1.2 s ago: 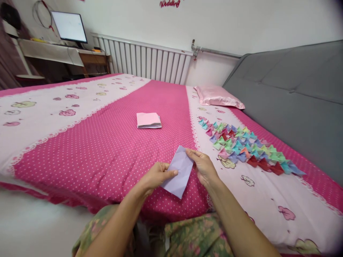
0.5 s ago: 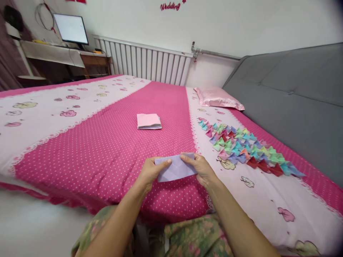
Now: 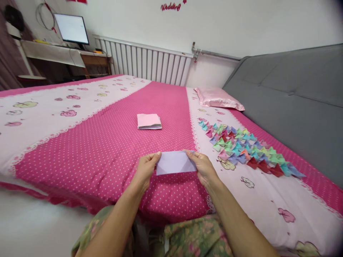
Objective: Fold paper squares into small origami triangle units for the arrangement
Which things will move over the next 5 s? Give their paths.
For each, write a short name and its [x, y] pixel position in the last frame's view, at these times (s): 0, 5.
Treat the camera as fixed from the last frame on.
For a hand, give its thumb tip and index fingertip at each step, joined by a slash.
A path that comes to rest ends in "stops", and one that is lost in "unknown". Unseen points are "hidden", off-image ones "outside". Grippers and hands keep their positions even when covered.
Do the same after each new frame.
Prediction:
lavender origami paper: [176, 163] [175, 152]

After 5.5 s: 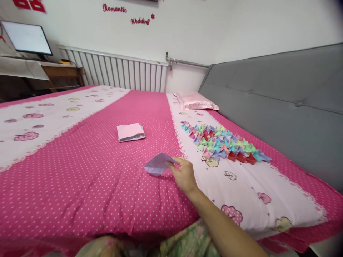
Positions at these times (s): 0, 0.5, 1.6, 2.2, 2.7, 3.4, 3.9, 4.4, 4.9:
lavender origami paper: [160, 164] [164, 159] [150, 180] [153, 168] [156, 167] [162, 175] [161, 183] [161, 182] [158, 180]
right hand: [169, 162]/[165, 158] [174, 159]/[171, 156] [158, 181]/[150, 179] [157, 176]/[154, 173] [158, 175]/[156, 173] [160, 172]/[165, 159] [163, 170]/[162, 170] [162, 172]/[163, 169] [162, 169]/[160, 167]

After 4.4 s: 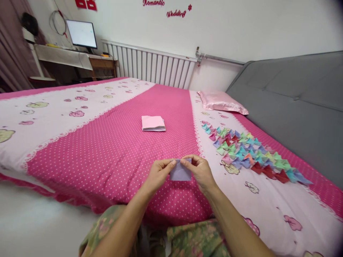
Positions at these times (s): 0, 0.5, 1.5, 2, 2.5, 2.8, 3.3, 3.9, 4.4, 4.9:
lavender origami paper: [181, 170] [177, 168] [176, 164] [178, 163] [180, 162] [181, 161] [177, 165] [177, 167] [166, 156] [166, 156]
left hand: [178, 162]/[183, 166] [174, 160]/[176, 159] [180, 165]/[180, 164] [178, 163]/[181, 165] [181, 168]/[181, 157] [174, 160]/[177, 160] [166, 155]/[177, 162] [168, 156]/[178, 165] [163, 154]/[166, 150] [163, 153]/[168, 150]
right hand: [183, 161]/[183, 159] [183, 158]/[181, 157] [180, 163]/[179, 157] [183, 161]/[181, 159] [185, 159]/[185, 155] [187, 157]/[186, 152] [184, 160]/[182, 149] [183, 160]/[182, 159] [179, 166]/[176, 165] [179, 167]/[174, 162]

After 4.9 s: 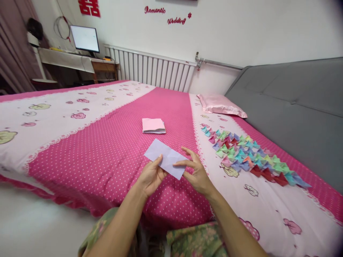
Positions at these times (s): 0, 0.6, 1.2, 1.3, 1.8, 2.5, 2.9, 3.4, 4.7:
lavender origami paper: [167, 158] [167, 156] [170, 153] [170, 153] [171, 152] [170, 154] [177, 158] [177, 161] [179, 156]
left hand: [163, 155]/[168, 152] [169, 166]/[171, 153] [176, 164]/[180, 158] [176, 163]/[180, 159] [174, 161]/[177, 160] [172, 161]/[172, 159] [170, 164]/[170, 163] [169, 164]/[170, 157] [175, 164]/[173, 154]
right hand: [180, 169]/[175, 164] [180, 168]/[177, 162] [182, 162]/[178, 161] [183, 161]/[180, 162] [183, 162]/[185, 156] [179, 167]/[180, 160] [186, 161]/[189, 149] [182, 169]/[180, 153] [187, 160]/[190, 160]

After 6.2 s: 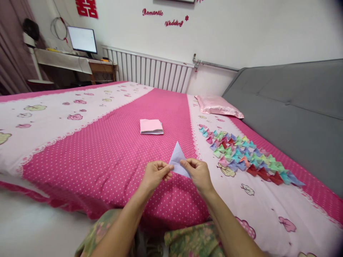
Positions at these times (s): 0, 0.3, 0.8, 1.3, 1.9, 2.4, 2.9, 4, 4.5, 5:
lavender origami paper: [178, 161] [179, 161] [180, 165] [183, 173] [182, 172] [182, 170] [183, 172] [173, 165] stops
left hand: [175, 166]/[171, 171] [173, 164]/[172, 168] [173, 163]/[172, 168] [175, 168]/[174, 174] [174, 167]/[173, 172] [176, 165]/[175, 167] [180, 165]/[178, 163] [167, 162]/[171, 153] [172, 164]/[173, 158] [168, 161]/[171, 157]
right hand: [182, 161]/[181, 166] [182, 161]/[182, 166] [188, 160]/[182, 163] [190, 159]/[189, 167] [186, 162]/[184, 162] [176, 169]/[176, 161] [180, 166]/[179, 159] [185, 165]/[176, 162] [178, 170]/[177, 162] [178, 175]/[175, 160]

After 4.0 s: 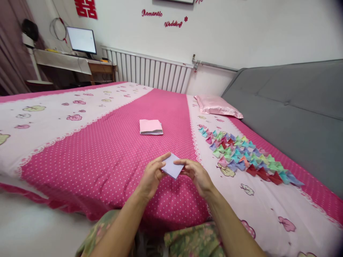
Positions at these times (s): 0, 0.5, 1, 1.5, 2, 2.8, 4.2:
lavender origami paper: [173, 166] [173, 166] [171, 165] [171, 165] [173, 166] [176, 168] [177, 181]
left hand: [167, 162]/[171, 154] [171, 165]/[173, 158] [168, 162]/[171, 158] [167, 159]/[172, 158] [167, 161]/[174, 158] [175, 166]/[179, 161] [181, 178]/[175, 185]
right hand: [184, 166]/[176, 162] [178, 170]/[176, 163] [178, 175]/[175, 160] [180, 168]/[178, 161] [181, 165]/[179, 160] [180, 166]/[180, 164] [176, 171]/[177, 171]

